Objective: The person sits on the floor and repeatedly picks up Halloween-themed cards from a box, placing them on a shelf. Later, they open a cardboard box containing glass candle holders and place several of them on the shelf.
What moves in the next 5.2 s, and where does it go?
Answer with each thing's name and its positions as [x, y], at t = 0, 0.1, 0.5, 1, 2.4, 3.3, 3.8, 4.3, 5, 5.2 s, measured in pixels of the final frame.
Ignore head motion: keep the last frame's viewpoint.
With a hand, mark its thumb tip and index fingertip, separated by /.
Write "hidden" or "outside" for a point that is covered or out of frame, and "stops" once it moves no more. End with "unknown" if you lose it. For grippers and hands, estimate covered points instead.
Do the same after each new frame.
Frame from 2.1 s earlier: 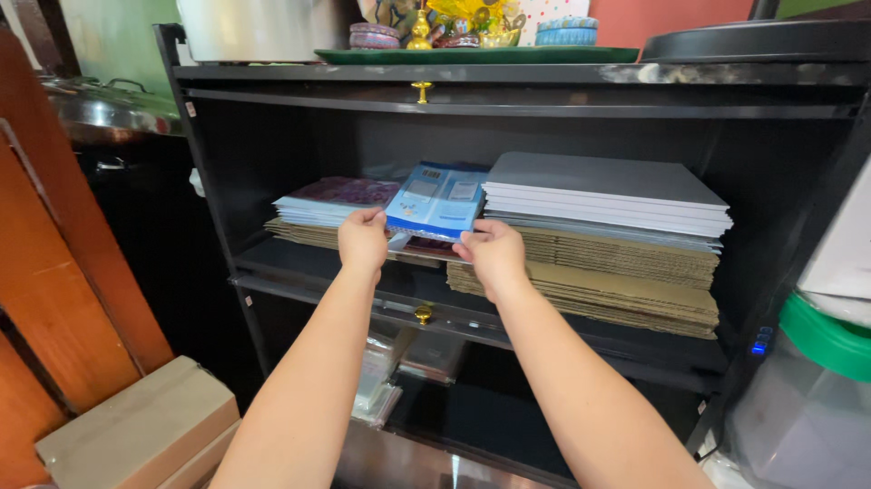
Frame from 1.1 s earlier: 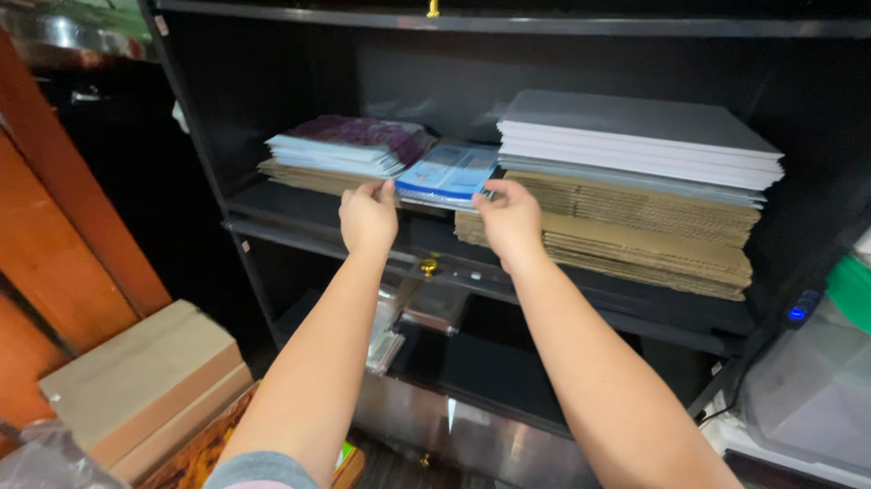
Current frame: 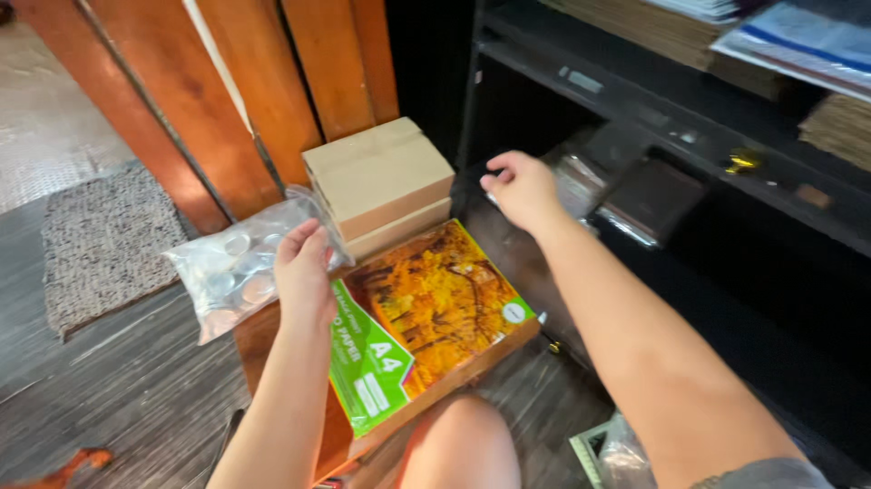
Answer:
cardboard box of glass candle holders: [378, 175] [378, 175] [379, 181] [384, 192] [448, 302] stops
left hand: [324, 230]/[316, 224] [325, 229]/[313, 224] [322, 192]/[302, 198] [351, 192]/[315, 187] [412, 341]/[384, 308] [514, 482]/[511, 462] [423, 273]/[420, 251] [432, 261]/[425, 249] [429, 254]/[427, 245] [427, 253]/[422, 247]
right hand: [483, 183]/[488, 168] [463, 193]/[474, 177] [429, 174]/[449, 174] [430, 180]/[448, 187] [529, 302]/[529, 283] [567, 402]/[565, 371] [509, 420]/[493, 391] stops

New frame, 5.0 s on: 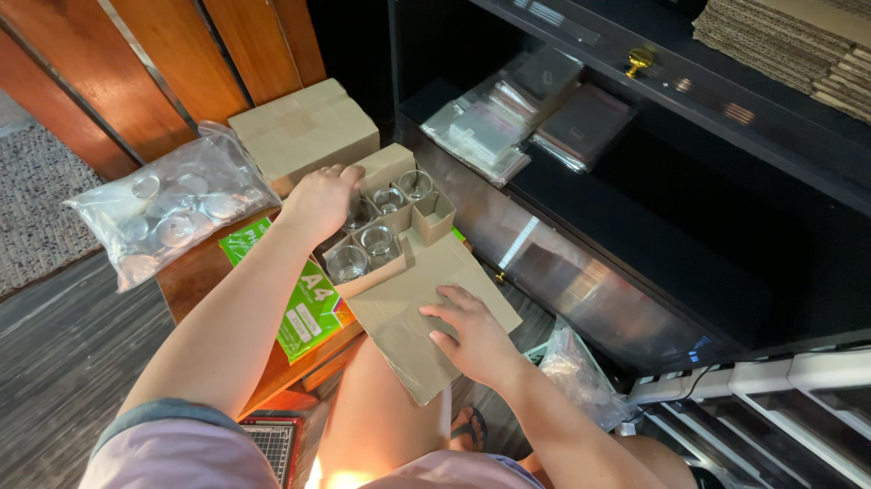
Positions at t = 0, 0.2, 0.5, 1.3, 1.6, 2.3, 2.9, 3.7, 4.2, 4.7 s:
small clear glass candle holder: [378, 243] [378, 243] [378, 243] [378, 243] [378, 243] [378, 243] [381, 241] [415, 215] [595, 215] [651, 265]
left hand: [357, 184]/[355, 176] [353, 182]/[348, 177] [332, 151]/[337, 155] [317, 127]/[293, 133] [276, 130]/[278, 121] [346, 225]/[340, 206] [377, 261]/[371, 233] [414, 237]/[396, 201] [598, 227]/[572, 188] [678, 294]/[645, 245]
right hand: [437, 329]/[423, 312] [436, 328]/[424, 311] [435, 331]/[425, 313] [434, 332]/[421, 310] [433, 331]/[420, 309] [416, 281]/[416, 266] [385, 256]/[380, 236] [413, 229]/[416, 186] [596, 240]/[624, 216] [633, 280]/[679, 263]

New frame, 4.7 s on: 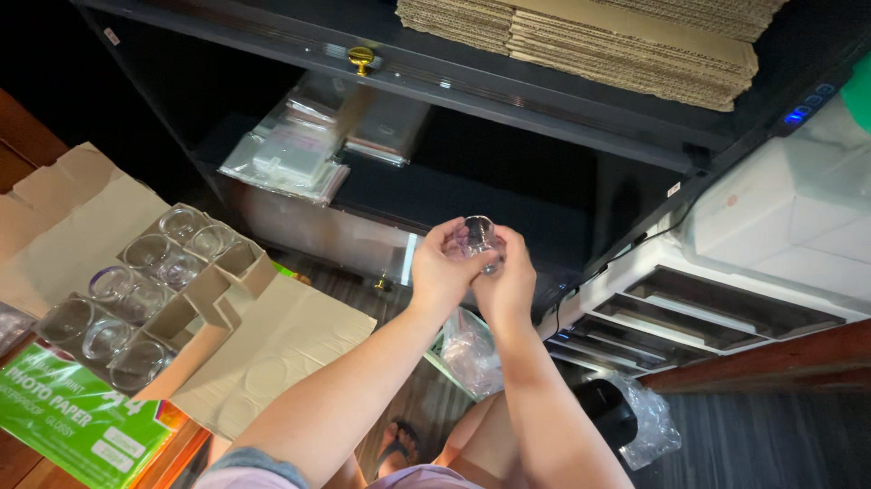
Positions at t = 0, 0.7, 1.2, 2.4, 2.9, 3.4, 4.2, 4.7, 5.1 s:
small clear glass candle holder: [475, 238] [475, 240] [409, 194] outside outside outside outside outside outside
left hand: [500, 258]/[464, 222] [492, 260]/[461, 230] [434, 214]/[394, 188] outside outside outside outside outside outside
right hand: [464, 258]/[494, 229] [460, 260]/[495, 233] [410, 219]/[434, 189] outside outside outside outside outside [114, 7]/outside

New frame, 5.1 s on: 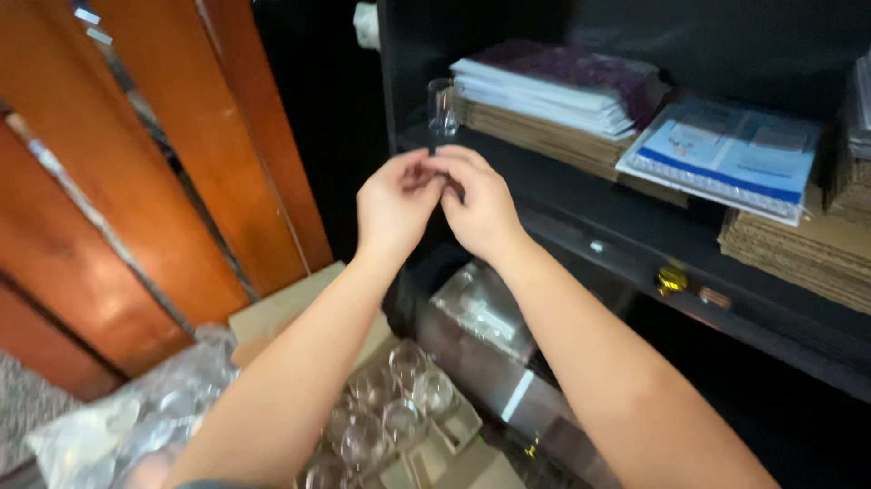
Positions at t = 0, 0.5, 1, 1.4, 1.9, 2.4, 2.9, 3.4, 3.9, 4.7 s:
small clear glass candle holder: hidden hidden outside outside outside outside [400, 459] [440, 364] [478, 173] [476, 127]
left hand: [438, 179]/[425, 154] [384, 413]/[376, 396] [340, 488]/[344, 468] outside/[364, 477] [348, 487]/[352, 471] outside/[364, 439] [385, 443]/[386, 405] [438, 383]/[424, 332] [474, 190]/[455, 157] [467, 148]/[455, 134]
right hand: [448, 189]/[426, 161] [443, 384]/[429, 372] outside outside outside [399, 472]/[387, 449] [416, 464]/[411, 408] [451, 382]/[451, 334] [474, 192]/[497, 149] [478, 151]/[500, 135]

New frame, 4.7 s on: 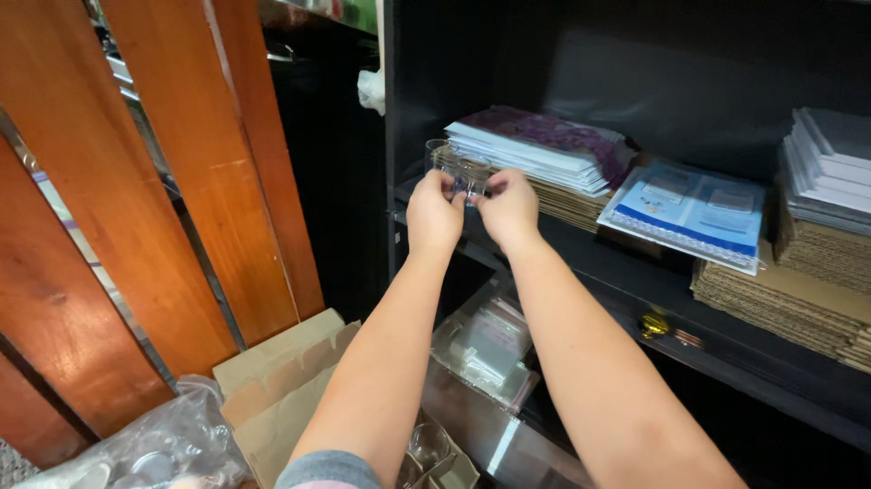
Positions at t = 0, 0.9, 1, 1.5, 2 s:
left hand: [462, 198]/[452, 185] [465, 202]/[455, 178] [465, 203]/[454, 178] [462, 200]/[451, 180] [405, 343]/[398, 320]
right hand: [471, 200]/[490, 187] [470, 201]/[476, 182] [466, 201]/[475, 182] [479, 200]/[476, 178] [444, 292]/[434, 281]

